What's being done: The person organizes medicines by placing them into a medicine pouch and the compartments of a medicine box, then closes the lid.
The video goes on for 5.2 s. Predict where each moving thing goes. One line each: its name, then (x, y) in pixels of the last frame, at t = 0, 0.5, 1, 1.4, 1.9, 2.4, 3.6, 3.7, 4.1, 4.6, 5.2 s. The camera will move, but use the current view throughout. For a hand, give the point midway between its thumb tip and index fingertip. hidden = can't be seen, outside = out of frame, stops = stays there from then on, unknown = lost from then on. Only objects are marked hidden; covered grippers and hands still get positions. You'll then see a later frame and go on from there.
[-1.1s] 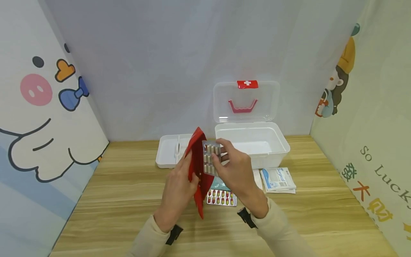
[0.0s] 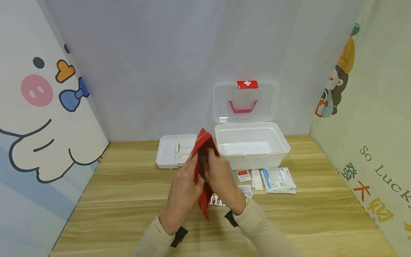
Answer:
left hand: (198, 162) (199, 162) (199, 163) (198, 162) (196, 162) (193, 160) (189, 161) stops
right hand: (203, 154) (202, 160) (200, 163) (201, 170) (202, 163) (214, 152) (213, 189) (214, 190) (219, 194) (217, 197) (216, 199)

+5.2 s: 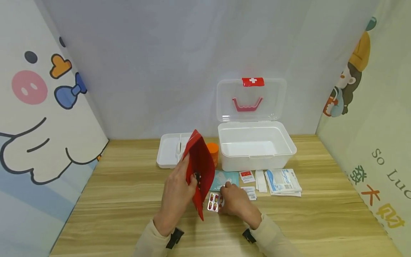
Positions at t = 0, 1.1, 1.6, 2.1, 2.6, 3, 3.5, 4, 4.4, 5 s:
red medicine pouch: (200, 172) (198, 172) (197, 172) (201, 172) (206, 173) (208, 173) (208, 173) (207, 173) stops
blister pack of red-yellow capsules: (218, 203) (225, 200) (234, 171) (219, 166) (212, 169) (211, 167) hidden hidden hidden hidden
left hand: (190, 162) (189, 162) (188, 161) (194, 160) (200, 161) (201, 161) (202, 162) (199, 162) (198, 162) (195, 162)
right hand: (219, 201) (219, 183) (231, 157) (217, 153) (209, 156) (208, 158) (207, 162) (204, 169) (201, 171) (207, 153)

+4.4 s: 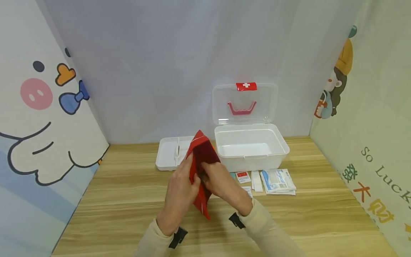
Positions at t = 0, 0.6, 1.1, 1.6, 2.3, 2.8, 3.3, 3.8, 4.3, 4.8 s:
red medicine pouch: (202, 172) (201, 172) (193, 171) (191, 172) (192, 173) (193, 174) (192, 175) (192, 174) (192, 173) (197, 170)
teal sachet: (216, 181) (216, 181) (216, 181) (216, 181) (210, 180) (211, 182) (212, 180) (219, 173) (228, 161) (223, 157)
left hand: (194, 161) (191, 161) (183, 160) (181, 161) (182, 162) (183, 163) (183, 162) (183, 161) (183, 161) (186, 158)
right hand: (198, 170) (203, 152) (208, 162) (205, 179) (207, 183) (210, 183) (213, 181) (218, 168) (227, 154) (223, 150)

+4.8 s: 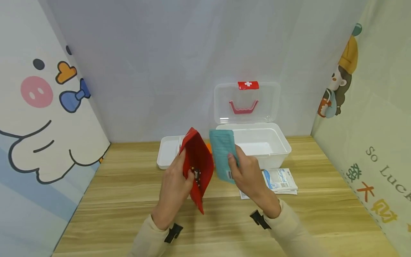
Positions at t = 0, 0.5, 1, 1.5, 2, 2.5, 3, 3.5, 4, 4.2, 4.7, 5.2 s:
teal sachet: (223, 156) (209, 163) (205, 162) (203, 163) (203, 162) (200, 165) (195, 162) (190, 164) (184, 163) stops
orange pill bottle: (208, 147) (208, 147) (208, 147) (208, 147) (208, 147) (208, 147) (208, 147) (208, 147) (208, 147) (208, 147) (208, 155) (207, 157)
left hand: (187, 157) (190, 157) (194, 158) (196, 159) (198, 159) (196, 161) (191, 160) (185, 160) (181, 160) stops
right hand: (224, 149) (209, 157) (203, 154) (201, 164) (201, 165) (199, 169) (194, 170) (200, 153) (207, 133) (204, 137) (204, 149) (203, 153)

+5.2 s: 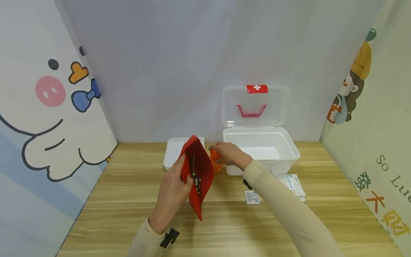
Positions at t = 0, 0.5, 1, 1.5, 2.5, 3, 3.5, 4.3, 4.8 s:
red medicine pouch: (198, 176) (197, 176) (196, 176) (198, 175) (202, 175) (205, 175) (208, 178) stops
orange pill bottle: (216, 161) (213, 152) (217, 142) (227, 142) (210, 169) (211, 169) (213, 170) (214, 173) hidden
left hand: (186, 162) (185, 162) (185, 162) (187, 161) (193, 160) (196, 161) (199, 163) stops
right hand: (210, 155) (210, 147) (214, 135) (223, 134) (208, 157) stops

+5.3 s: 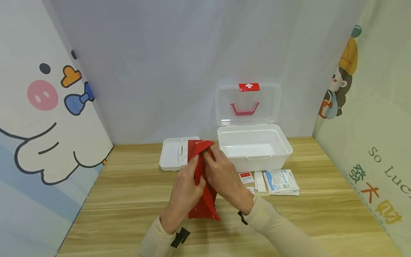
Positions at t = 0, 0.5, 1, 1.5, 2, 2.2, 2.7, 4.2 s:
red medicine pouch: (204, 180) (205, 182) (208, 182) (208, 182) (211, 186) (212, 189) (212, 192) (233, 173)
teal sachet: hidden hidden hidden hidden hidden hidden (209, 186) (227, 174)
orange pill bottle: hidden hidden hidden (210, 166) (212, 168) (213, 173) (222, 180) (239, 174)
left hand: (199, 163) (201, 164) (201, 164) (199, 164) (199, 166) (200, 168) (202, 173) (187, 163)
right hand: (202, 155) (204, 160) (205, 158) (209, 153) (216, 148) (215, 152) (218, 153) (261, 136)

